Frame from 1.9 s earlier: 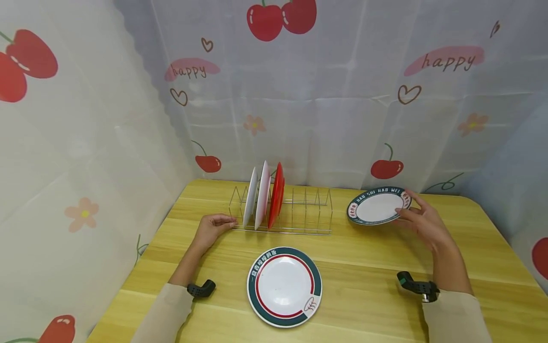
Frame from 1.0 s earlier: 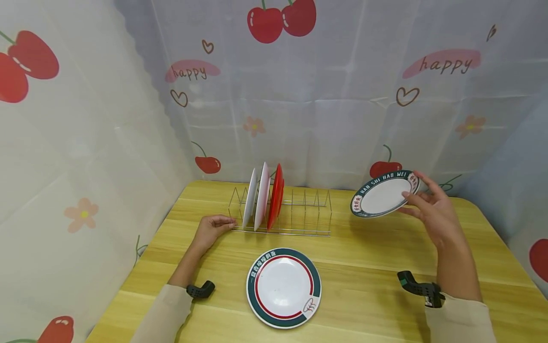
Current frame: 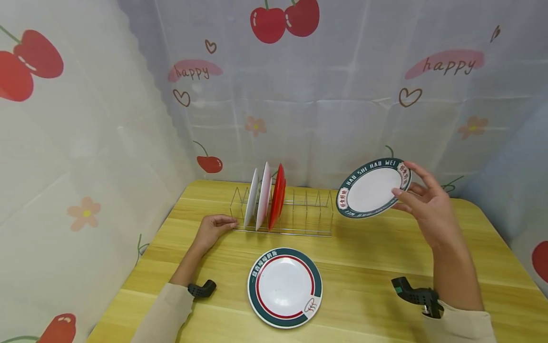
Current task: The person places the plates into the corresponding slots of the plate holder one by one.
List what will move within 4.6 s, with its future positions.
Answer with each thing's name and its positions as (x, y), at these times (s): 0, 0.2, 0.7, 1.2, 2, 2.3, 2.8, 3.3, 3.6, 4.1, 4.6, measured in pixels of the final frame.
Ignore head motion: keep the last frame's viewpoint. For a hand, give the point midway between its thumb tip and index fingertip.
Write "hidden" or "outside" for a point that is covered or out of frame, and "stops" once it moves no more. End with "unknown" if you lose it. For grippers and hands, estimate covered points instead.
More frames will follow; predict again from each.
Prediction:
white plate with lettered green rim: (373, 189) (367, 189) (351, 190) (340, 194) (305, 194) (297, 195) (290, 203) stops
right hand: (403, 178) (396, 179) (378, 180) (367, 183) (320, 179) (306, 179) (294, 186) (296, 187) (300, 200) (307, 244) (308, 257)

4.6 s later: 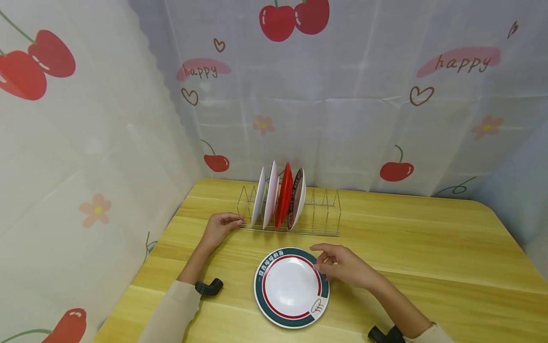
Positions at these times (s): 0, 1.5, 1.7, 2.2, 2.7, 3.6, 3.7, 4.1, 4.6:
green-rimmed plate with red ring: (291, 288) (307, 287) (314, 282) (322, 271) (329, 241) (325, 193) (322, 191) (313, 194) (311, 198)
right hand: (315, 257) (326, 262) (331, 255) (337, 246) (349, 225) (338, 181) (334, 179) (320, 181) (315, 188)

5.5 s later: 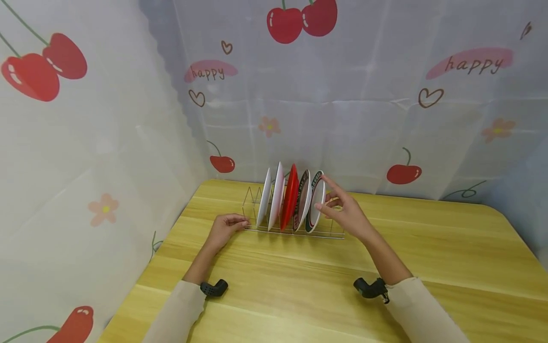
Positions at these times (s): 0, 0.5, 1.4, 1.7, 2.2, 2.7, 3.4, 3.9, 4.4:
white plate with lettered green rim: (302, 200) (302, 200) (302, 200) (302, 200) (302, 200) (309, 201) (312, 203) (312, 203) (318, 202)
green-rimmed plate with red ring: (316, 201) (316, 201) (316, 201) (316, 201) (316, 201) (323, 201) (326, 202) stops
wire plate rack: (295, 213) (295, 213) (295, 213) (295, 213) (295, 214) (300, 215) (302, 218) stops
red plate: (289, 196) (289, 196) (289, 196) (289, 196) (289, 196) (296, 200) (299, 203) (299, 203) (306, 203)
large white plate with lettered rim: (276, 195) (276, 195) (276, 195) (276, 195) (276, 195) (282, 201) (284, 204) (284, 204) (290, 207)
small green-rimmed plate with red ring: (264, 198) (264, 198) (264, 198) (264, 198) (264, 198) (269, 205) (271, 210) (271, 210) (275, 214)
left hand: (250, 221) (250, 221) (250, 222) (250, 221) (250, 223) (255, 232) (250, 220) (246, 203) (248, 209)
right hand: (322, 191) (342, 182) (351, 211) (347, 216) (347, 216) (354, 211) (360, 200) (335, 209) (337, 206)

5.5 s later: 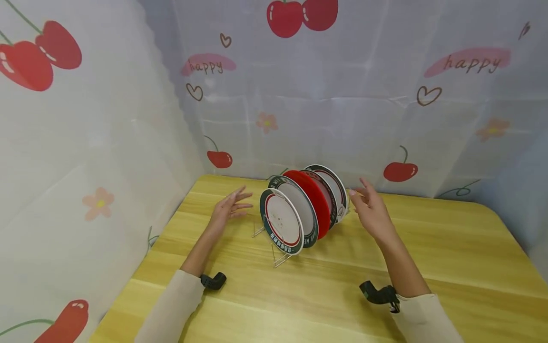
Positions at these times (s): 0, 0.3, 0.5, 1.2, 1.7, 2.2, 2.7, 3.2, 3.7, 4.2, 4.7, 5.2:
wire plate rack: (301, 222) (301, 222) (302, 222) (305, 223) (307, 225) (309, 225) (311, 225) (313, 226) stops
large white plate with lettered rim: (295, 210) (295, 210) (296, 210) (301, 211) (304, 212) (306, 212) (310, 213) (314, 213) stops
small green-rimmed plate with red ring: (282, 221) (282, 221) (282, 221) (290, 225) (295, 226) (298, 227) (306, 229) (310, 229) (313, 231) stops
left hand: (243, 191) (256, 179) (265, 182) (265, 189) (270, 187) (274, 186) (277, 190) (279, 193) (281, 195) (283, 196) (280, 194) (259, 175)
right hand: (356, 184) (347, 198) (335, 210) (346, 205) (350, 210) unknown

